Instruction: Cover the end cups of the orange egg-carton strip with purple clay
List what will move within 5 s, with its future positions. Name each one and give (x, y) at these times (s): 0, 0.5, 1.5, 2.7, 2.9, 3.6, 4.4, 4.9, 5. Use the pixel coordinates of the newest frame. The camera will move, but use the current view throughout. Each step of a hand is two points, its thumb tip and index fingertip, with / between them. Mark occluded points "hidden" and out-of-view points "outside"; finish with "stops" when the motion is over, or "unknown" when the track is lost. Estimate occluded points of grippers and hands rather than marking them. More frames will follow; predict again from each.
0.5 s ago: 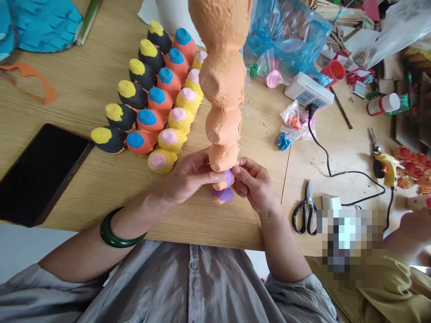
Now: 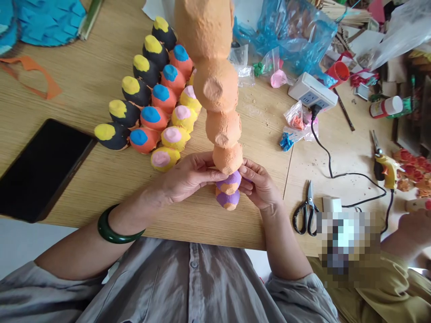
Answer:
orange egg-carton strip: (224, 127) (236, 121) (218, 122) (228, 126) (231, 128) (250, 110) (232, 118) (235, 126) (236, 126)
left hand: (233, 174)/(232, 174) (230, 169)/(235, 169) (218, 171)/(227, 168) (221, 175)/(229, 172) (222, 176)/(236, 166) (236, 164)/(243, 161) (235, 161)/(234, 158) (236, 167)/(239, 157) (235, 168)/(239, 157)
right hand: (237, 167)/(236, 170) (241, 165)/(238, 166) (251, 158)/(236, 166) (237, 176)/(235, 181) (235, 173)/(235, 182) (242, 167)/(243, 174) (228, 166)/(232, 175) (230, 177)/(235, 181) (229, 179)/(234, 181)

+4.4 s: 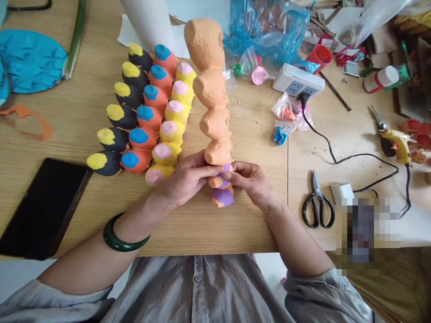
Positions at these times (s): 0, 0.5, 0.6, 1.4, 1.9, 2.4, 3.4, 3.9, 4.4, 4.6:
orange egg-carton strip: (215, 125) (220, 132) (220, 131) (220, 128) (220, 130) (221, 123) (218, 120) (221, 119) (218, 122) (220, 120)
left hand: (226, 166)/(225, 163) (229, 172)/(231, 161) (228, 173)/(231, 161) (227, 170)/(230, 161) (228, 182)/(223, 173) (223, 171)/(224, 168) (233, 186)/(235, 177) (224, 165)/(236, 172) (230, 172)/(232, 168) (231, 169)/(234, 174)
right hand: (219, 173)/(228, 180) (223, 183)/(231, 185) (222, 185)/(230, 186) (233, 167)/(237, 183) (223, 179)/(230, 184) (233, 172)/(234, 179) (241, 170)/(237, 176) (243, 162)/(238, 166) (241, 164)/(234, 167) (243, 159)/(237, 166)

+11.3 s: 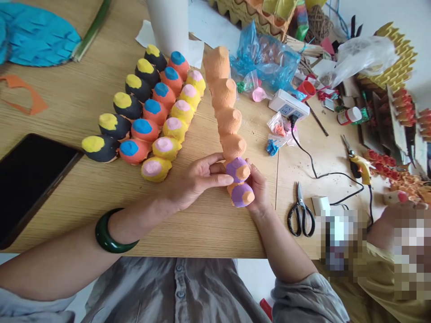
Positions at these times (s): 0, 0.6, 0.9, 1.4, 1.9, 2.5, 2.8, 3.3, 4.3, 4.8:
orange egg-carton strip: (229, 126) (222, 123) (235, 118) (236, 121) (237, 119) (231, 121) (228, 122) (226, 132) (217, 128) (220, 132)
left hand: (239, 179)/(240, 164) (241, 172)/(235, 177) (235, 166)/(238, 168) (237, 172)/(241, 170) (230, 170)/(241, 164) (228, 166)/(235, 163) (231, 168)/(235, 172) (234, 176)/(234, 177) (219, 162)/(219, 160) (228, 174)/(233, 163)

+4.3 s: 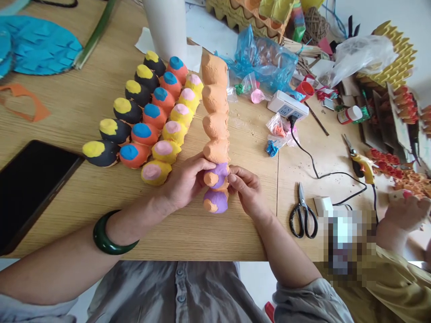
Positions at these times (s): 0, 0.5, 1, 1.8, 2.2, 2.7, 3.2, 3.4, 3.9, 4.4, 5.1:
orange egg-carton strip: (215, 130) (218, 135) (215, 137) (211, 128) (208, 129) (213, 126) (211, 111) (216, 113) (209, 114) (205, 114) (207, 120)
left hand: (218, 164)/(218, 163) (227, 176)/(232, 165) (227, 187)/(219, 186) (224, 162)/(218, 164) (217, 153)/(216, 157) (223, 157)/(223, 152) (225, 161)/(225, 157) (226, 164)/(224, 159) (226, 161)/(224, 158) (227, 161)/(227, 156) (227, 162)/(225, 154)
right hand: (227, 172)/(224, 180) (231, 171)/(232, 187) (225, 174)/(229, 187) (235, 168)/(228, 159) (231, 175)/(216, 159) (236, 168)/(231, 152) (226, 175)/(227, 160) (224, 175)/(223, 164) (226, 176)/(224, 165) (245, 158)/(241, 152) (239, 159)/(226, 167)

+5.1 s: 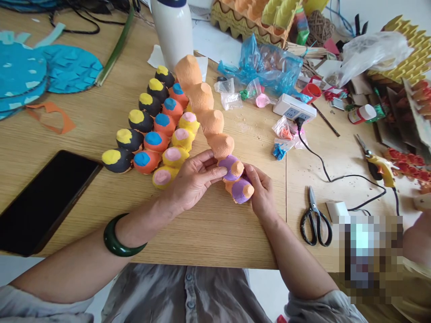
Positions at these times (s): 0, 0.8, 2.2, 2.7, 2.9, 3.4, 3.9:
orange egg-carton strip: (213, 127) (221, 138) (227, 136) stops
right hand: (246, 163)/(233, 171) (250, 162)/(233, 178) (249, 164)/(238, 176) (250, 165)/(239, 180) (249, 166)/(241, 180) (245, 167)/(238, 178) (243, 167)/(237, 179)

